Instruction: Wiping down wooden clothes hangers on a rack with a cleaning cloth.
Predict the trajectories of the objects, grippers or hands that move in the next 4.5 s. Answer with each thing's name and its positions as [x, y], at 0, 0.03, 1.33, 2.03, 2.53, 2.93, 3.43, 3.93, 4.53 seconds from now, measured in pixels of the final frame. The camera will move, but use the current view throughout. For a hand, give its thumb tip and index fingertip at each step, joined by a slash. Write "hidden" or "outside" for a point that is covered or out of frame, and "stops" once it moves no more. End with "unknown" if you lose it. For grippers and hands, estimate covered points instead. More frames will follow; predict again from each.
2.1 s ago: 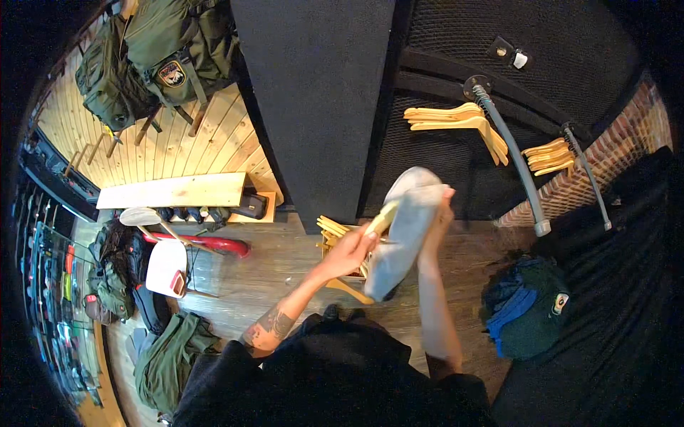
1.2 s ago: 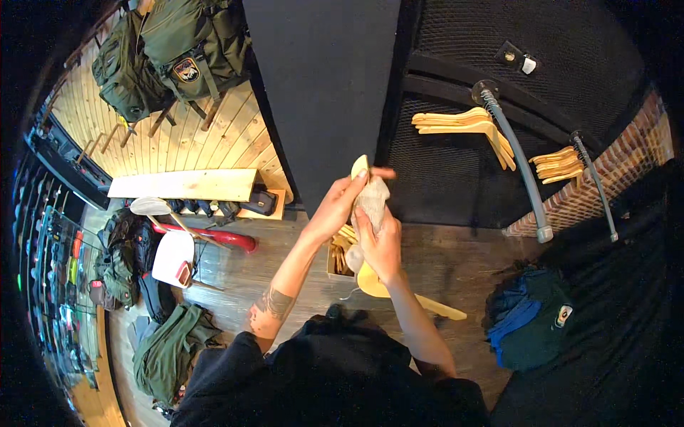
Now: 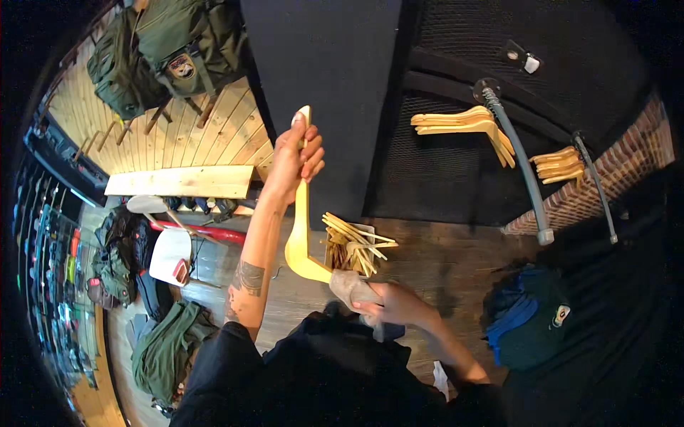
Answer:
gray cleaning cloth: [353, 289] [356, 290] [336, 259] [403, 278] [352, 281] [367, 286] [376, 258] [394, 258] [433, 230]
wooden clothes hanger: [299, 256] [300, 254] [322, 252] [311, 260] [364, 231] [375, 219] [394, 222] [396, 232] [407, 275]
left hand: [299, 112]/[309, 139] [300, 112]/[310, 139] [286, 127]/[295, 147] [259, 135]/[269, 153] [334, 156]/[352, 172] [378, 197]/[375, 183] [380, 259]/[379, 238] [381, 264]/[381, 249] [400, 292]/[391, 265]
right hand: [357, 309]/[366, 304] [361, 310]/[370, 303] [335, 272]/[349, 252] [405, 269]/[407, 243] [369, 248]/[376, 221] [380, 230]/[369, 231] [410, 213]/[401, 204] [418, 211]/[418, 196] [475, 192]/[458, 185]

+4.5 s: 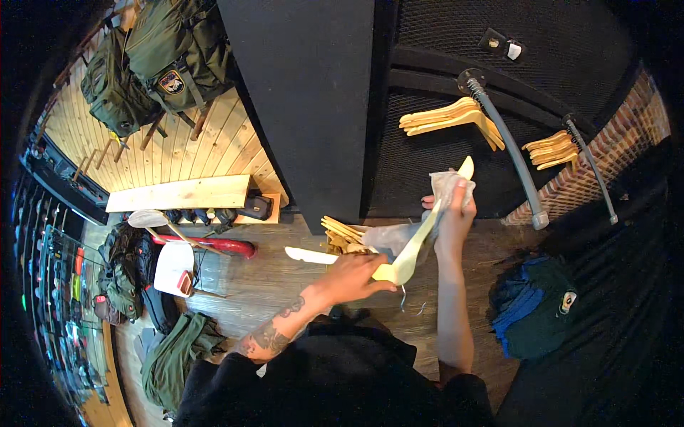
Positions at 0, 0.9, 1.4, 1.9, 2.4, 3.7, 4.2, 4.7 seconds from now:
gray cleaning cloth: [423, 222] [392, 253] [404, 229] [362, 291] [412, 198] [402, 188] [366, 282] [423, 214]
wooden clothes hanger: [401, 269] [377, 281] [374, 288] [349, 253] [361, 260] [391, 279] [364, 242] [328, 199]
left hand: [395, 286]/[385, 260] [359, 295]/[361, 282] [359, 302]/[360, 288] [342, 270]/[336, 264] [353, 274]/[348, 263] [377, 294]/[373, 280] [353, 257]/[347, 248] [336, 225]/[327, 216]
right hand: [462, 180]/[446, 175] [408, 207]/[398, 210] [435, 165]/[416, 173] [366, 249]/[371, 240] [409, 228]/[398, 203] [425, 169]/[416, 170] [389, 242]/[388, 243] [461, 219]/[443, 200]

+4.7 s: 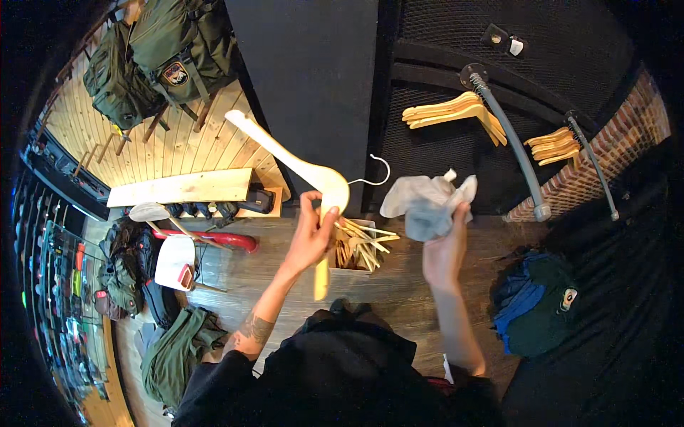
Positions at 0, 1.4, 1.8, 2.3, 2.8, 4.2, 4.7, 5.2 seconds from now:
gray cleaning cloth: [426, 204] [401, 292] [419, 252] [366, 302] [397, 312] [380, 249] [428, 238] [474, 228]
wooden clothes hanger: [332, 188] [340, 192] [370, 230] [339, 213] [347, 233] [358, 210] hidden hidden
left hand: [340, 214]/[331, 205] [312, 207]/[293, 203] [348, 241]/[328, 234] [318, 223]/[296, 221] [328, 246]/[322, 234] [358, 245]/[358, 226] [428, 226]/[424, 227] [469, 211]/[462, 213]
right hand: [465, 208]/[446, 190] [409, 281]/[416, 283] [434, 244]/[424, 248] [376, 298]/[374, 289] [405, 305]/[409, 298] [396, 234]/[393, 241] [442, 239]/[442, 227] [498, 239]/[485, 233]

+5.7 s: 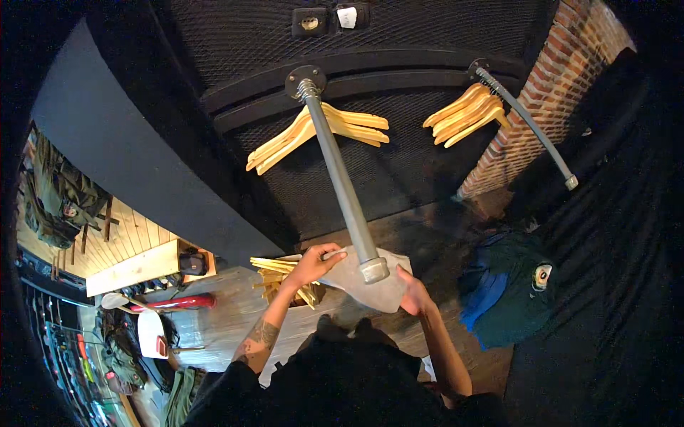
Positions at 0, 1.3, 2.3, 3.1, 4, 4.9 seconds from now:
gray cleaning cloth: [363, 281] [275, 287] hidden hidden [292, 245] [337, 249]
wooden clothes hanger: [318, 126] [318, 126] [332, 129] [335, 195] [279, 232] [281, 239]
left hand: [344, 256]/[342, 256] [297, 255]/[306, 247] [326, 144]/[326, 135] [319, 207]/[323, 206] [278, 252]/[279, 254] [274, 267]/[268, 261]
right hand: [398, 266]/[381, 267] [301, 295]/[290, 287] unknown

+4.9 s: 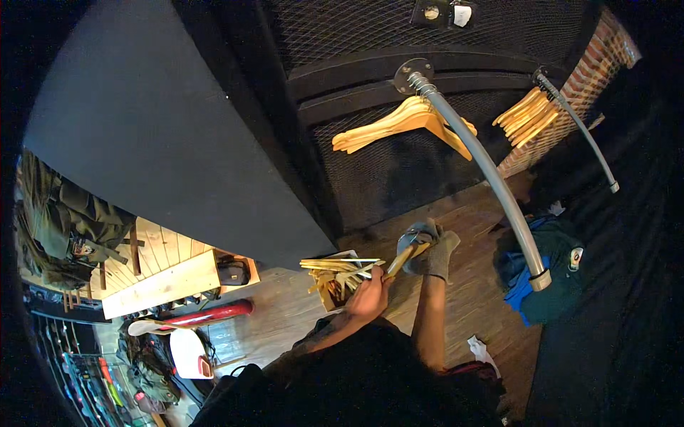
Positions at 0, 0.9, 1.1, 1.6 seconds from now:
gray cleaning cloth: [430, 250] [445, 249] [404, 251] [394, 281]
wooden clothes hanger: [407, 253] [372, 260] [378, 261] [359, 244]
left hand: [388, 281]/[380, 276] [346, 263]/[340, 261] [363, 266]/[356, 266] [339, 245]/[332, 250]
right hand: [448, 229]/[437, 225] [452, 237]/[443, 230] [409, 253]/[403, 248] [394, 290]/[391, 274]

